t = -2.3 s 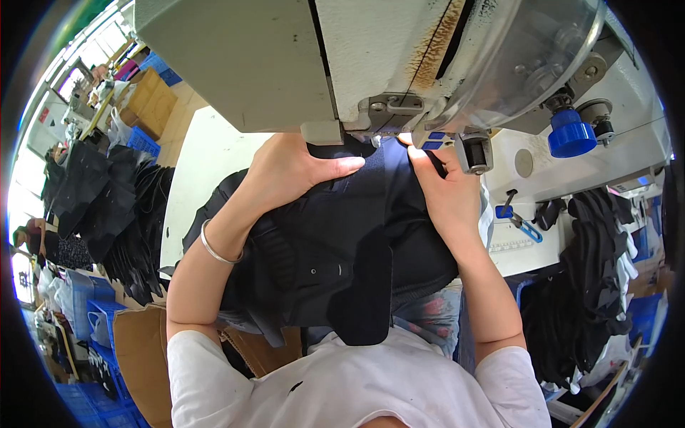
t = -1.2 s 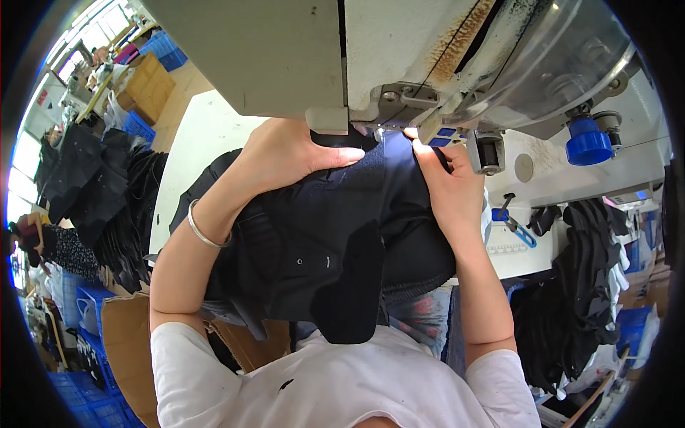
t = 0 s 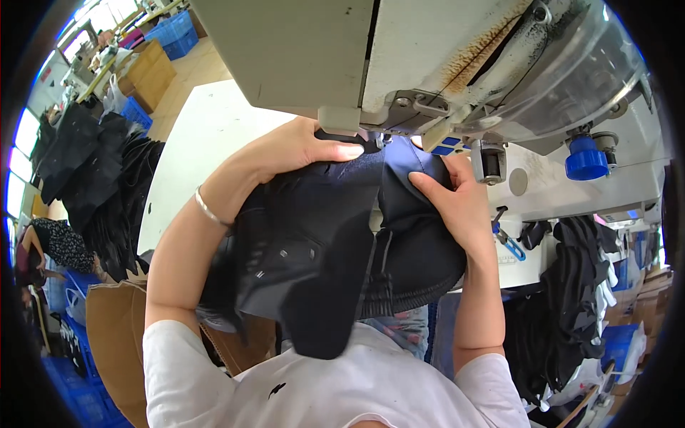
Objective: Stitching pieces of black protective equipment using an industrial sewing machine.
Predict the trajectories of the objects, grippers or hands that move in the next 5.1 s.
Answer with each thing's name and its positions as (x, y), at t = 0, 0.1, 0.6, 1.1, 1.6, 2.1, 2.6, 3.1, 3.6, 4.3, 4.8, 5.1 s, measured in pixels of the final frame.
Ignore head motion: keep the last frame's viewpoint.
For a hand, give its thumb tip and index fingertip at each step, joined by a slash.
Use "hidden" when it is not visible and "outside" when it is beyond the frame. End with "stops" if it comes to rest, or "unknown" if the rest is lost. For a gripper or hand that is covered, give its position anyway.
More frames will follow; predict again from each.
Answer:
black protective armor vest piece: (316, 238) (310, 229) (317, 241) (319, 230) (324, 220) (324, 217) (323, 216) (323, 207) (328, 210) (330, 208) (325, 188) (325, 203)
left hand: (359, 155)/(354, 140) (351, 155)/(346, 154) (357, 154)/(358, 133) (358, 147)/(355, 129) (359, 137)/(358, 119) (353, 131)/(353, 115) (342, 125)/(341, 110) (337, 115)/(338, 101) (350, 302)/(351, 282) (344, 309)/(343, 298) (314, 226)/(332, 199) (336, 247)/(350, 236)
right hand: (414, 178)/(423, 162) (415, 177)/(423, 164) (417, 172)/(430, 173) (417, 163)/(434, 164) (419, 155)/(425, 150) (418, 155)/(423, 151) (420, 160)/(420, 153) (431, 161)/(440, 149) (416, 256)/(427, 226) (411, 250)/(440, 213) (387, 261)/(429, 227) (383, 262)/(408, 234)

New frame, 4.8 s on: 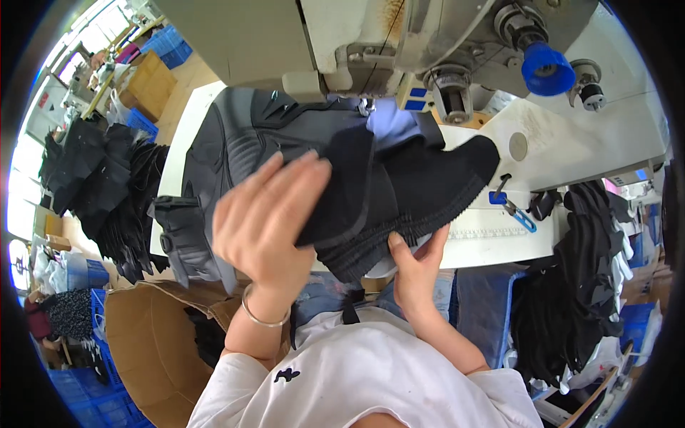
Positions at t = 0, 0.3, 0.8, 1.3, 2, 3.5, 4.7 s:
black protective armor vest piece: (319, 163) (322, 179) (320, 182) (328, 184) (325, 175) (324, 165) (323, 162)
left hand: (305, 196)/(320, 167) (332, 219)/(344, 205) (341, 227)/(352, 210) (352, 226)/(362, 210) (354, 212)/(363, 195) (359, 214)/(369, 196) (365, 199)/(372, 187)
right hand: (390, 235)/(433, 199) (387, 236)/(411, 207) (391, 235)/(414, 207) (399, 233)/(425, 200) (407, 218)/(428, 181) (401, 211)/(427, 179) (397, 206)/(419, 175)

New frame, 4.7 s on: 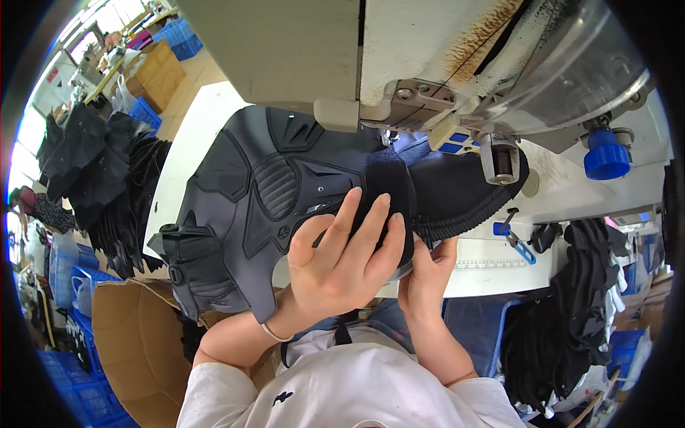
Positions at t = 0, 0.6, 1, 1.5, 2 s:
black protective armor vest piece: (335, 184) (330, 159) (350, 183) (331, 156) (333, 141)
left hand: (378, 230)/(388, 219) (353, 211)/(364, 207) (350, 169)/(357, 149) (357, 211)/(372, 188) (344, 190)/(362, 171)
right hand: (406, 235)/(431, 204) (386, 233)/(413, 210) (376, 228)/(406, 207) (373, 230)/(402, 207) (369, 228)/(403, 204)

